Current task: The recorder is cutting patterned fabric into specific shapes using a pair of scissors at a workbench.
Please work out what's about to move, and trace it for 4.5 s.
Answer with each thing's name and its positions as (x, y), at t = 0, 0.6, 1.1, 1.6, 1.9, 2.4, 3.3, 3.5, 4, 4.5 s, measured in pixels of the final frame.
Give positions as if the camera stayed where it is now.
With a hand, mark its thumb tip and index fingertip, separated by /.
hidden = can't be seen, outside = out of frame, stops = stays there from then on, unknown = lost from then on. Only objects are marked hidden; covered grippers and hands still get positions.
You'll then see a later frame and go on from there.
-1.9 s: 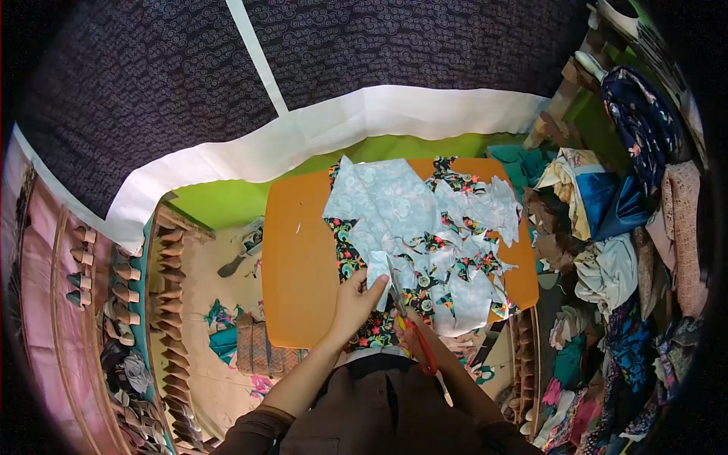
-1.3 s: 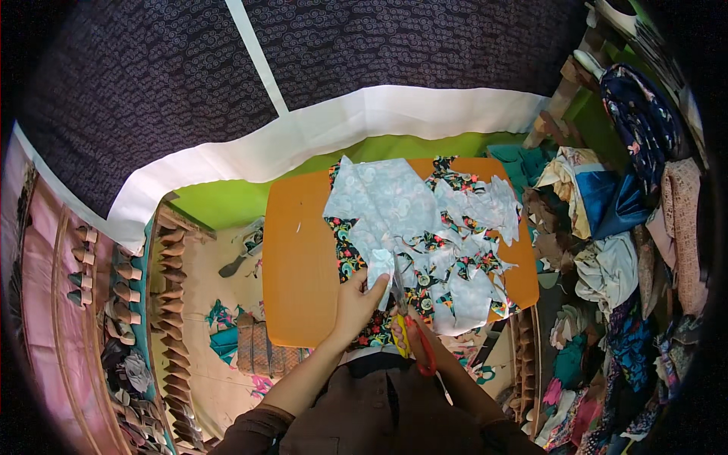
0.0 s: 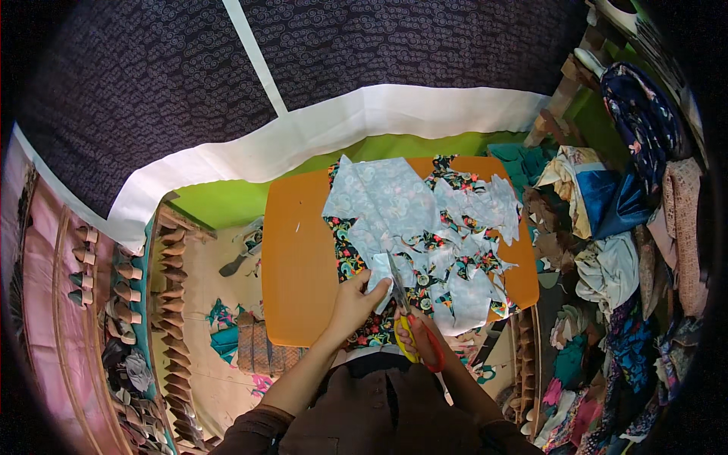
red and yellow handled scissors: (407, 313) (407, 314) (410, 312) (412, 315) (413, 318) (411, 325) (465, 286) (465, 291) (471, 272) (471, 274)
small pale blue fabric cutout: (381, 275) (381, 279) (382, 285) (383, 288) (384, 291) (379, 305) (437, 310) (448, 314) (438, 304) (463, 287)
left hand: (386, 282)/(384, 283) (386, 278)/(384, 280) (389, 284)/(386, 289) (384, 278)/(384, 286) (391, 286)/(389, 290) (388, 299)/(383, 301) (433, 287)/(436, 299) (450, 296)/(447, 306) (416, 297)/(427, 294) (444, 277)/(455, 275)
right hand: (411, 308)/(393, 320) (408, 326)/(397, 317) (411, 318)/(400, 323) (418, 325)/(406, 324) (420, 327)/(407, 330) (419, 331)/(405, 336) (448, 306)/(452, 289) (451, 311)/(451, 297) (465, 280)/(467, 263) (476, 283)/(462, 288)

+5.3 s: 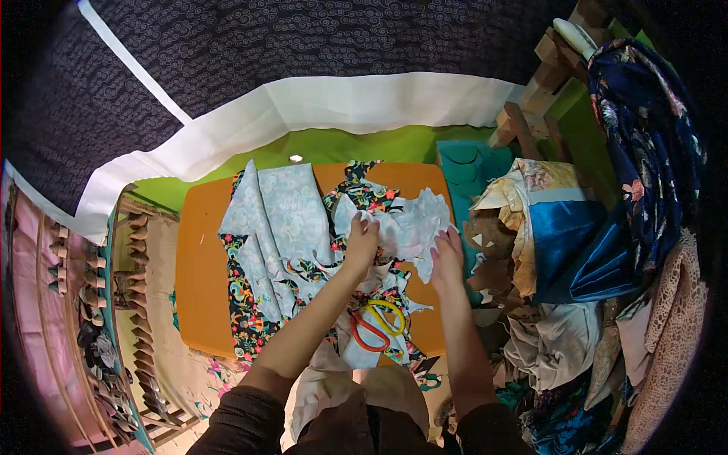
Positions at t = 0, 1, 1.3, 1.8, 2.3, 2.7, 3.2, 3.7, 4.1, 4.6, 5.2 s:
large floral fabric sheet with pale blue back: (292, 250) (292, 250) (287, 249) (278, 250) (270, 252) (263, 254) (259, 259) (275, 257) (271, 261) (266, 267) (263, 270)
left hand: (379, 223)/(373, 216) (260, 298)/(264, 293) (274, 313)/(273, 303) (249, 307)/(261, 298) (231, 313)/(244, 307) (221, 326)/(232, 321) (291, 340)/(278, 315) (275, 316)/(269, 301) (238, 320)/(241, 322) (218, 315)/(225, 311) (200, 318)/(202, 302)
right hand: (439, 238)/(447, 225) (341, 309)/(344, 305) (286, 316)/(289, 299) (258, 312)/(259, 305) (273, 326)/(276, 320) (267, 338)/(267, 333) (303, 333)/(299, 324) (287, 339)/(289, 325) (253, 354)/(248, 336) (305, 292)/(304, 274) (247, 362)/(232, 339)

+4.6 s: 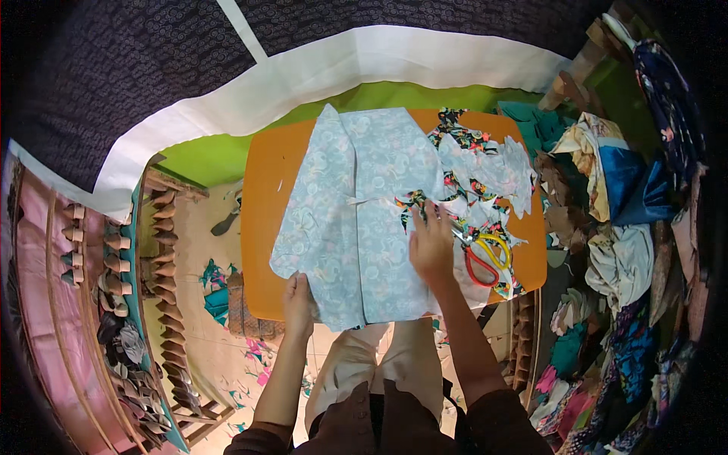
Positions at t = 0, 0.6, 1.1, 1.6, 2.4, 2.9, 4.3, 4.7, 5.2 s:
red and yellow handled scissors: (474, 248) (474, 248) (474, 248) (474, 248) (474, 248) (483, 244) (434, 308) (412, 298) (405, 294)
large floral fabric sheet with pale blue back: (366, 213) (362, 216) (364, 218) (374, 203) (386, 205) (386, 205) (384, 199) (365, 201) (364, 197)
left hand: (304, 276)/(311, 271) (284, 281)/(281, 263) (279, 231)/(299, 220) (334, 224)/(335, 232) (340, 302)/(351, 295) (420, 272)/(429, 273) (381, 264)/(382, 249) (381, 267)/(384, 254) (387, 264)/(386, 258)
right hand: (417, 234)/(418, 214) (341, 329)/(324, 302) (361, 332)/(343, 308) (458, 287)/(444, 261) (490, 265)/(482, 248) (482, 265)/(488, 242) (437, 316)/(432, 327) (424, 301)/(404, 314) (420, 296)/(401, 313)

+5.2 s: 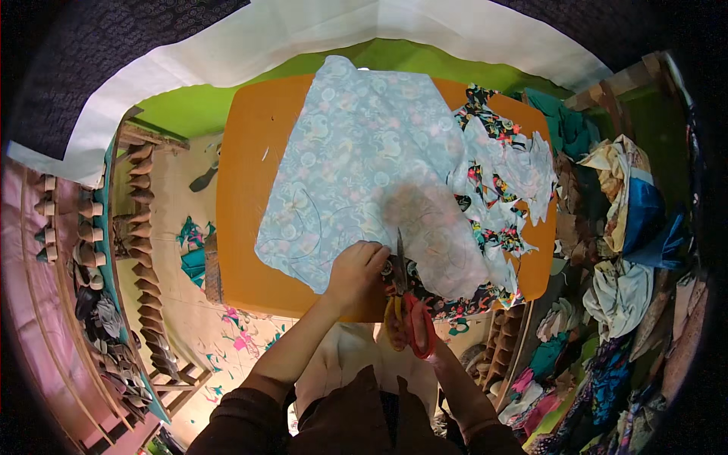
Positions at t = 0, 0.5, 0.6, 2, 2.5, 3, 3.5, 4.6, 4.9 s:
red and yellow handled scissors: (404, 296) (404, 299) (405, 299) (428, 278) (423, 271) (423, 257) (421, 251) (399, 244) (397, 250)
large floral fabric sheet with pale blue back: (370, 182) (366, 185) (366, 185) (370, 204) (372, 209) (371, 208) (373, 202) (373, 209) (372, 211)
left hand: (387, 260)/(386, 252) (382, 262)/(386, 250) (381, 263)/(386, 251) (391, 282)/(387, 264) (392, 287)/(386, 270) (393, 270)/(380, 256) (382, 247)/(373, 237) (382, 264)/(372, 249) (380, 267)/(372, 253)
right hand: (421, 301)/(395, 314) (415, 302)/(400, 319) (418, 300)/(399, 317) (443, 265)/(432, 295) (436, 257)/(430, 288) (431, 242)/(438, 274) (430, 241)/(437, 268) (410, 219)/(424, 257) (404, 227)/(423, 260)

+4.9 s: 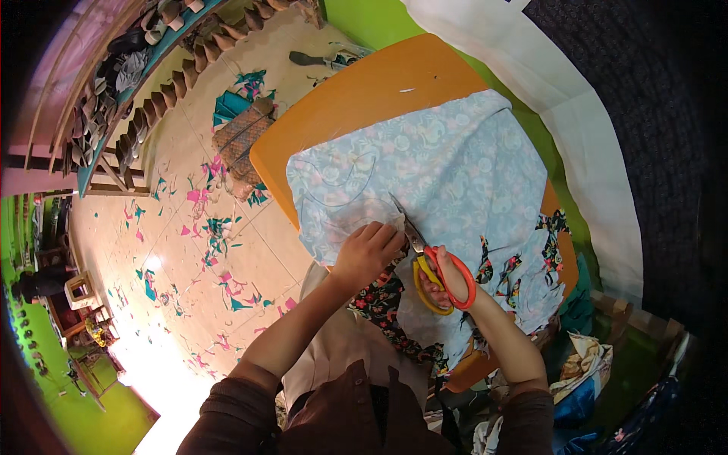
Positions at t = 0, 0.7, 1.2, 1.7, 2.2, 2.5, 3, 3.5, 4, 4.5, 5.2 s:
red and yellow handled scissors: (424, 253) (416, 243) (416, 234) (419, 219) (412, 222) (411, 208) (410, 207) (407, 203) (396, 206) (402, 204) (405, 191)
large floral fabric sheet with pale blue back: (438, 208) (438, 210) (449, 209) (466, 198) stops
left hand: (394, 252)/(401, 236) (385, 266)/(394, 251) (385, 276)/(391, 259) (388, 254)/(386, 237) (387, 184)/(369, 154) (386, 185)/(372, 158) (386, 184)/(369, 159) (386, 184)/(372, 160) (379, 184)/(365, 159) (384, 189)/(374, 164) unknown
right hand: (446, 243)/(426, 279) (438, 234)/(412, 271) (434, 225)/(409, 260) (438, 208)/(413, 244) (430, 211)/(410, 245) (428, 196)/(406, 234) (419, 194)/(411, 233) (420, 192)/(407, 229) (404, 199)/(394, 233) (415, 192)/(404, 230) (419, 174)/(404, 214)

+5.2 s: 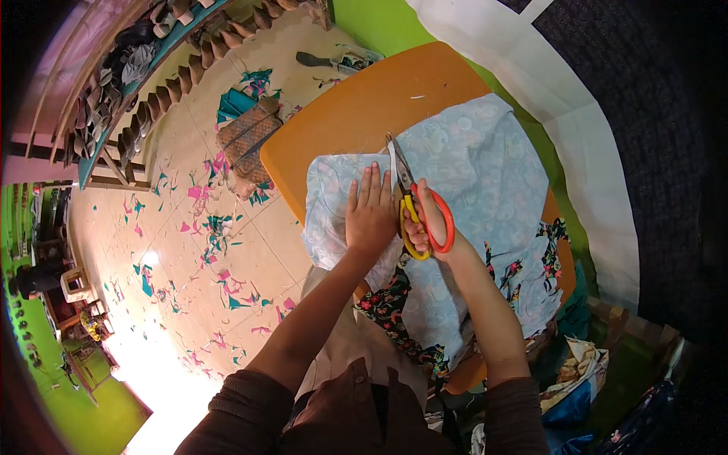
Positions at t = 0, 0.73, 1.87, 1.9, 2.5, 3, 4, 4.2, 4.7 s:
red and yellow handled scissors: (413, 196) (418, 186) (532, 274) (532, 273) (551, 277) (545, 301) (499, 269) (531, 277) (450, 282)
pale blue fabric piece with traced outlines: (343, 215) (345, 221) (496, 276) (495, 273) (494, 266) (497, 248) (474, 222) (485, 215) (468, 106)
right hand: (427, 180)/(411, 218) (431, 173)/(415, 208) (515, 282)/(508, 243) (515, 280)/(508, 241) (535, 281)/(535, 237) (528, 299)/(537, 268) (488, 256)/(494, 245) (507, 273)/(516, 281) (463, 304)/(428, 283)

